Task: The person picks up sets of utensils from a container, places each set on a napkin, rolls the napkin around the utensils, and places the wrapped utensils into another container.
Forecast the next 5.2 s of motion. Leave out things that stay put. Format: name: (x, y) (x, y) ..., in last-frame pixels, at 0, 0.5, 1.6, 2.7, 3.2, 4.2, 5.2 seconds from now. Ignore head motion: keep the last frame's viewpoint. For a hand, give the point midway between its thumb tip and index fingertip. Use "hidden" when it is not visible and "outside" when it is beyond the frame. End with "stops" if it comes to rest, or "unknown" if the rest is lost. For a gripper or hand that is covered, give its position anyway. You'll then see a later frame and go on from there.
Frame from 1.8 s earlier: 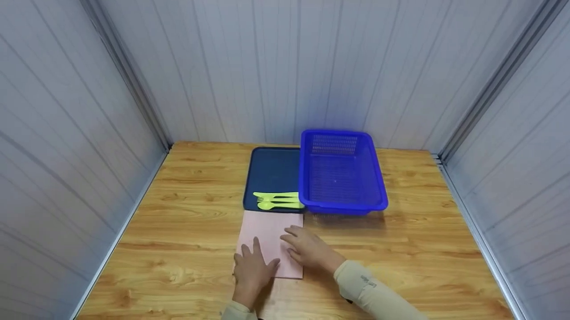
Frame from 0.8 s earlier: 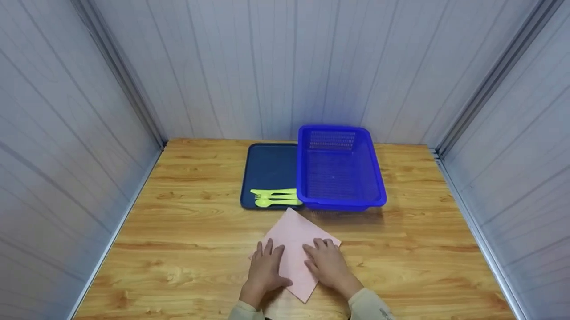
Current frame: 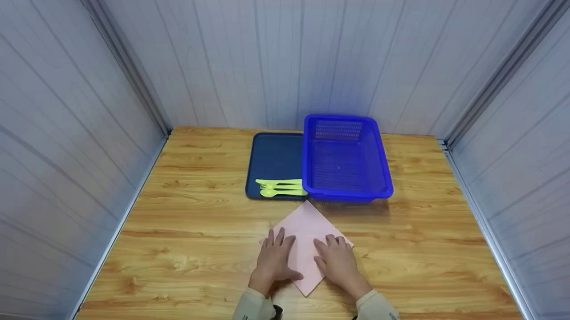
yellow plastic spoon: (282, 193) (282, 193) (277, 191) (299, 228) (296, 232) (291, 238) (291, 238)
right hand: (312, 247) (292, 211) (276, 190) (297, 230) (295, 232) (285, 208) (280, 192)

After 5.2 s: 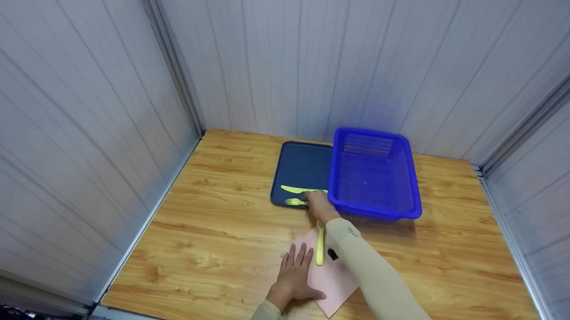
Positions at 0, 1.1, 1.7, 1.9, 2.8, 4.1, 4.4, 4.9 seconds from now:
yellow plastic fork: (303, 203) (295, 202) (303, 217) (310, 223) (338, 248) (335, 241) (333, 239) (328, 251)
right hand: (305, 201) (297, 206) (299, 222) (307, 229) (329, 241) (325, 231) (322, 226) (293, 203)

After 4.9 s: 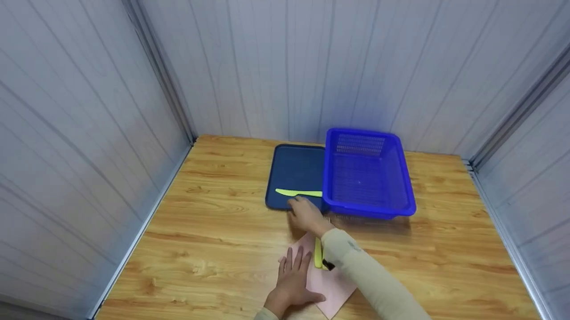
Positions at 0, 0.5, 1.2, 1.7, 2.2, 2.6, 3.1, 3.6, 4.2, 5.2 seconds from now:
yellow plastic knife: (300, 193) (296, 194) (291, 195) (289, 200) (301, 214) (324, 226) (336, 238) (336, 243) (335, 243) (339, 232)
right hand: (288, 207) (298, 199) (293, 197) (292, 206) (301, 223) (322, 235) (331, 238) (332, 240) (332, 236) (332, 296)

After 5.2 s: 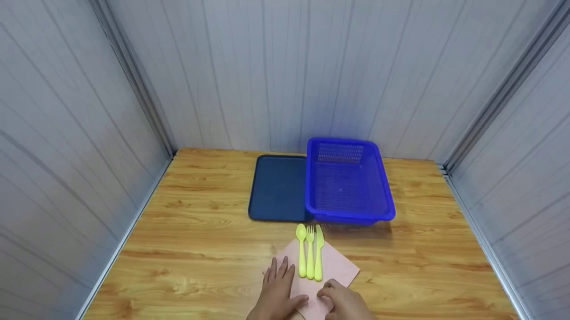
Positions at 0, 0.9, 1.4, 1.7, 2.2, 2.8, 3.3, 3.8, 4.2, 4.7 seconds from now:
pink napkin: (312, 276) (311, 268) (311, 262) (310, 262) (311, 262) (311, 261) (304, 260) stops
left hand: (298, 280) (292, 266) (316, 279) (316, 280) (319, 281) (320, 282) (316, 280) (312, 270) (307, 272) (297, 266)
right hand: (318, 306) (326, 270) (328, 267) (327, 267) (329, 266) (334, 264) (316, 268) (311, 267) (306, 266) (301, 269)

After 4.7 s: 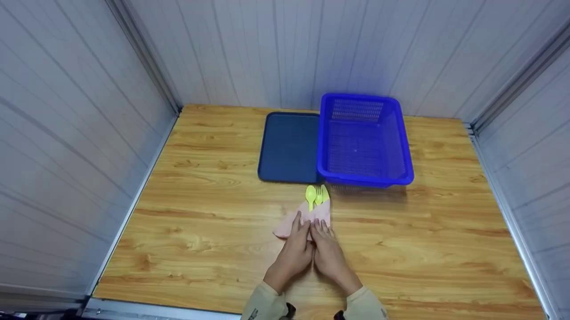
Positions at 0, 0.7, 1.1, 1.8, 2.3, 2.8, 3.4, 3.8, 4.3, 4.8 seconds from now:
yellow plastic knife: (325, 196) (325, 196) (325, 196) (325, 196) (325, 196) (325, 196) (325, 196) (325, 196) (337, 200) (340, 201)
left hand: (307, 228) (303, 224) (312, 227) (314, 229) (311, 230) (286, 222) (281, 232) (301, 221) (322, 220) (329, 224)
right hand: (311, 231) (306, 226) (308, 224) (309, 221) (308, 222) (307, 222) (306, 222) (307, 222) (317, 214) (324, 217)

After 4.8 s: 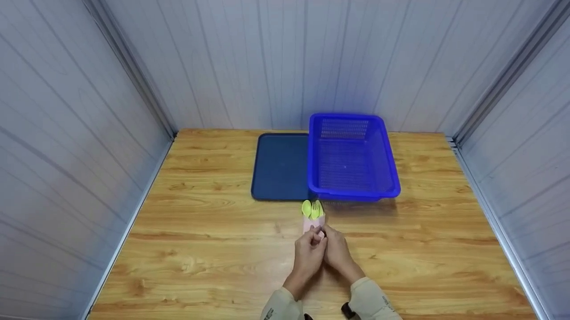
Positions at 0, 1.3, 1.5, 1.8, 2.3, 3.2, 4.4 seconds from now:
yellow plastic spoon: (306, 214) (307, 213) (307, 214) (307, 213) (307, 213) (311, 213) (295, 210)
yellow plastic fork: (314, 214) (315, 215) (315, 215) (315, 215) (315, 214) (319, 213) (304, 209)
yellow plastic knife: (321, 212) (320, 212) (321, 213) (321, 212) (321, 212) hidden (308, 200)
left hand: (322, 239) (313, 235) (315, 236) (316, 235) (310, 233) (311, 237) (312, 225)
right hand: (316, 233) (321, 237) (322, 236) (319, 239) (314, 247) (314, 244) (318, 236)

